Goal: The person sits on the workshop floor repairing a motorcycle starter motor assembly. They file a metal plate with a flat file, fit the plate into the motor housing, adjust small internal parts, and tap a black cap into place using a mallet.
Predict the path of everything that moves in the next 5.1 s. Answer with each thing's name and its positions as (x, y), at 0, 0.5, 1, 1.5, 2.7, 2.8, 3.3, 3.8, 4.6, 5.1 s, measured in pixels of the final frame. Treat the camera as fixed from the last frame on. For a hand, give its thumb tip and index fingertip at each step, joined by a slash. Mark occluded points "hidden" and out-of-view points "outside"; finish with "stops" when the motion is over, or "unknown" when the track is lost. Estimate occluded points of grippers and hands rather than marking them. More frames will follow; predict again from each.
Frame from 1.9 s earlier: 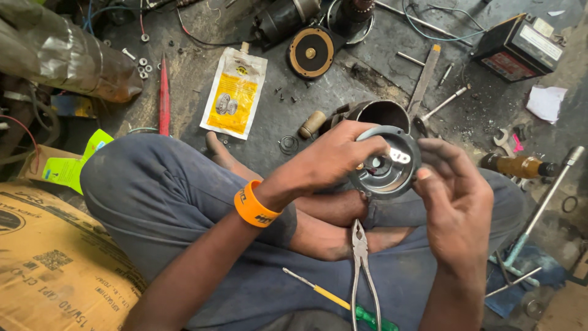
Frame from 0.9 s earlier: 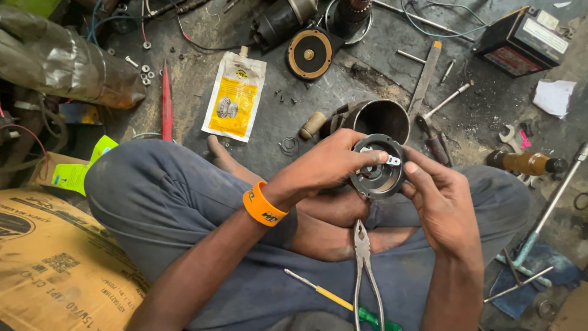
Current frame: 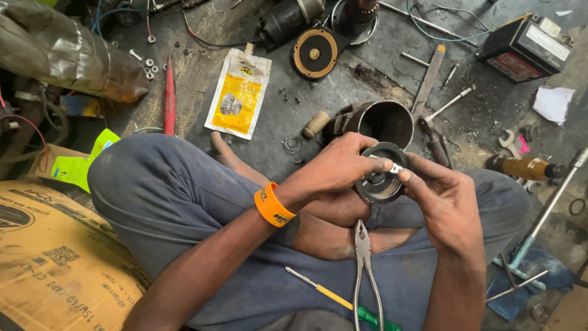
round black motor end cap with metal plate: (381, 173) (382, 170) (387, 174) (387, 177) (412, 196) (403, 194) (397, 189) (400, 190) stops
left hand: (390, 166)/(389, 162) (389, 164)/(388, 158) (392, 167)/(405, 166) (396, 172)/(403, 168) (415, 196)/(423, 170) (398, 179)/(406, 176) (380, 208)/(396, 171) (403, 169)/(401, 177) (402, 171)/(401, 184) (407, 177)/(408, 178)
right hand: (405, 176)/(403, 155) (406, 176)/(403, 155) (401, 188)/(408, 156) (401, 185)/(411, 158) (430, 198)/(438, 175) (418, 192)/(417, 175) (427, 195)/(428, 175) (412, 192)/(423, 171) (418, 189)/(427, 170) (421, 191)/(431, 168)

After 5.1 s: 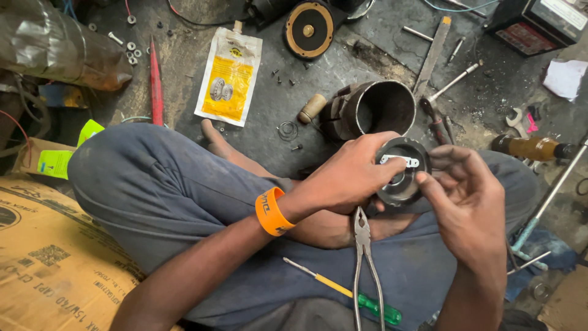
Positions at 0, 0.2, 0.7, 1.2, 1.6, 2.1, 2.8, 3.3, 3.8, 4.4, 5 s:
round black motor end cap with metal plate: (401, 172) (400, 174) (398, 180) (397, 180) (400, 183) (403, 181) (408, 180) (404, 166) (345, 101) (320, 102) (348, 111)
left hand: (408, 162)/(409, 163) (408, 165)/(410, 162) (403, 174)/(412, 165) (403, 176)/(415, 164) (405, 178)/(419, 168) (409, 177)/(418, 170) (413, 177)/(425, 162) (410, 160)/(421, 151) (350, 90)/(358, 77) (320, 90)/(330, 86) (351, 101)/(356, 90)
right hand: (422, 176)/(433, 151) (427, 174)/(427, 155) (416, 186)/(422, 162) (413, 184)/(422, 164) (421, 184)/(431, 167) (421, 182)/(433, 162) (438, 179)/(439, 163) (479, 179)/(471, 165) (452, 215)/(446, 203) (495, 241)/(494, 231) (462, 225)/(473, 215)

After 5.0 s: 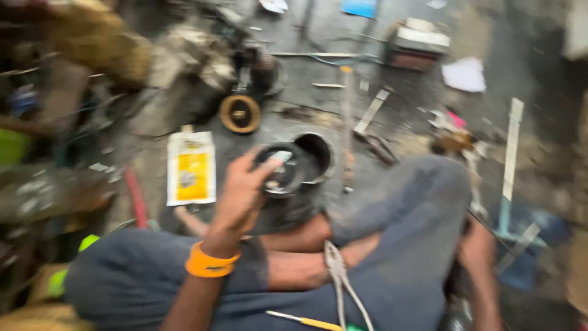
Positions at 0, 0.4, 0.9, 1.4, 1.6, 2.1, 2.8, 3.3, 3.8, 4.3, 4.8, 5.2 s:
round black motor end cap with metal plate: (280, 169) (302, 172) (314, 177) (314, 182) (318, 184) (337, 202) (328, 155) (247, 136) (264, 146) (276, 159) stops
wooden-handled awl: (263, 170) (263, 170) (263, 170) (263, 170) (263, 170) (263, 170) (263, 170) (294, 138) (364, 67) (323, 117) (329, 116) (332, 116)
small yellow-handled screwdriver: hidden (471, 176) (339, 169) (375, 151) (383, 143) (359, 149) hidden hidden (297, 194) stops
left hand: (277, 162)/(282, 151) (302, 170)/(307, 157) (311, 172)/(313, 154) (313, 177)/(317, 162) (318, 178)/(322, 165) (340, 201)/(339, 184) (326, 146)/(329, 136) (223, 112)/(243, 116) (245, 119)/(265, 132) (254, 129)/(280, 145) stops
right hand: (452, 226)/(459, 213) (476, 189)/(483, 178) (349, 173)/(348, 153) (384, 154)/(385, 143) (384, 138)/(387, 131) (367, 141)/(368, 140) (370, 108)/(369, 110) (265, 172)/(257, 162) (345, 83)/(359, 45) (317, 122)/(327, 86) (322, 122)/(332, 85) (327, 123)/(333, 87)

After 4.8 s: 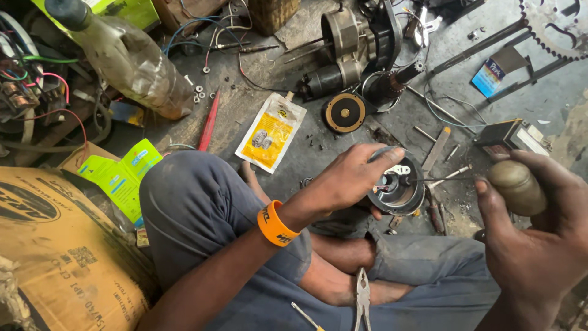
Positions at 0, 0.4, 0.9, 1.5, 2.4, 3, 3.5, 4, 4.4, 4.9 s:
round black motor end cap with metal plate: (396, 182) (396, 183) (396, 184) (396, 184) (396, 190) (397, 199) (397, 199) (399, 200) (396, 190) (399, 193)
wooden-handled awl: (514, 187) (514, 188) (504, 183) (511, 193) (501, 182) (480, 171) (465, 166) (473, 180) (447, 189) (445, 207)
left hand: (402, 151)/(403, 176) (401, 151)/(403, 174) (402, 152)/(403, 175) (401, 153)/(403, 178) (406, 164)/(406, 181) (411, 173)/(404, 183) (412, 170)/(401, 199) (408, 165)/(406, 203) (404, 173)/(413, 180) (405, 187)/(410, 178)
right hand: (480, 181)/(523, 161) (481, 184)/(521, 162) (470, 175)/(509, 156) (478, 189)/(516, 172) (469, 180)/(501, 150) (452, 175)/(471, 141) (440, 172)/(453, 130) (445, 184)/(461, 147) (431, 203)/(443, 164) (428, 223)/(444, 186)

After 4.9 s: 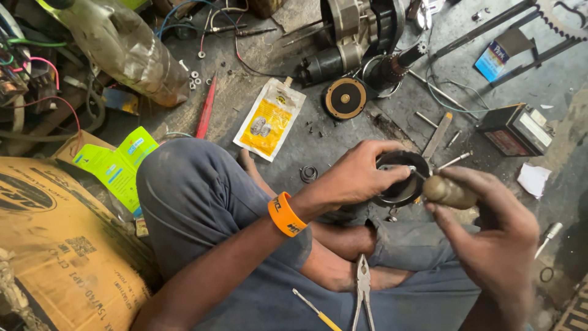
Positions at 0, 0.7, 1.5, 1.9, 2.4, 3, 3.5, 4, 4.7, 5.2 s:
round black motor end cap with metal plate: (401, 178) (426, 193) (426, 225) (424, 232) (424, 216) (442, 237) (442, 220) (420, 196) (422, 202) (416, 195)
wooden-handled awl: (448, 191) (422, 241) (463, 229) (429, 211) (426, 235) (437, 266) (437, 250) (415, 218) (421, 228) (412, 219)
left hand: (407, 173)/(412, 164) (425, 206)/(432, 179) (421, 204)/(436, 206) (413, 196)/(418, 225) (435, 219)/(438, 206) (430, 242)/(462, 231) (440, 229)/(470, 214) (417, 200)/(440, 184) (422, 214)/(435, 192) (413, 203)/(437, 189)
right hand: (430, 208)/(447, 171) (435, 212)/(442, 188) (453, 221)/(454, 203) (447, 220)/(438, 223) (445, 225)/(443, 204) (453, 245)/(474, 237) (451, 244)/(470, 219) (424, 207)/(442, 195) (406, 234)/(433, 218) (403, 222)/(424, 207)

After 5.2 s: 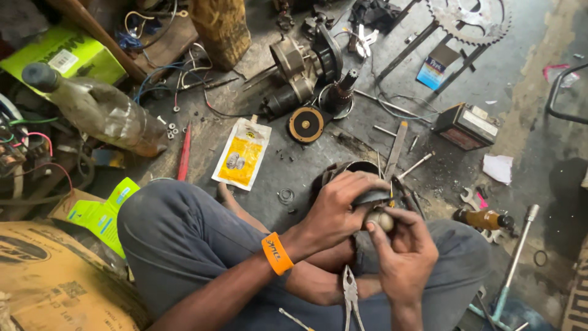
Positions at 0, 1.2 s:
round black motor end cap with metal plate: (369, 197) (312, 141)
left hand: (369, 205)/(385, 188) (311, 137)/(310, 126)
right hand: (371, 225)/(387, 208) (315, 230)/(315, 215)

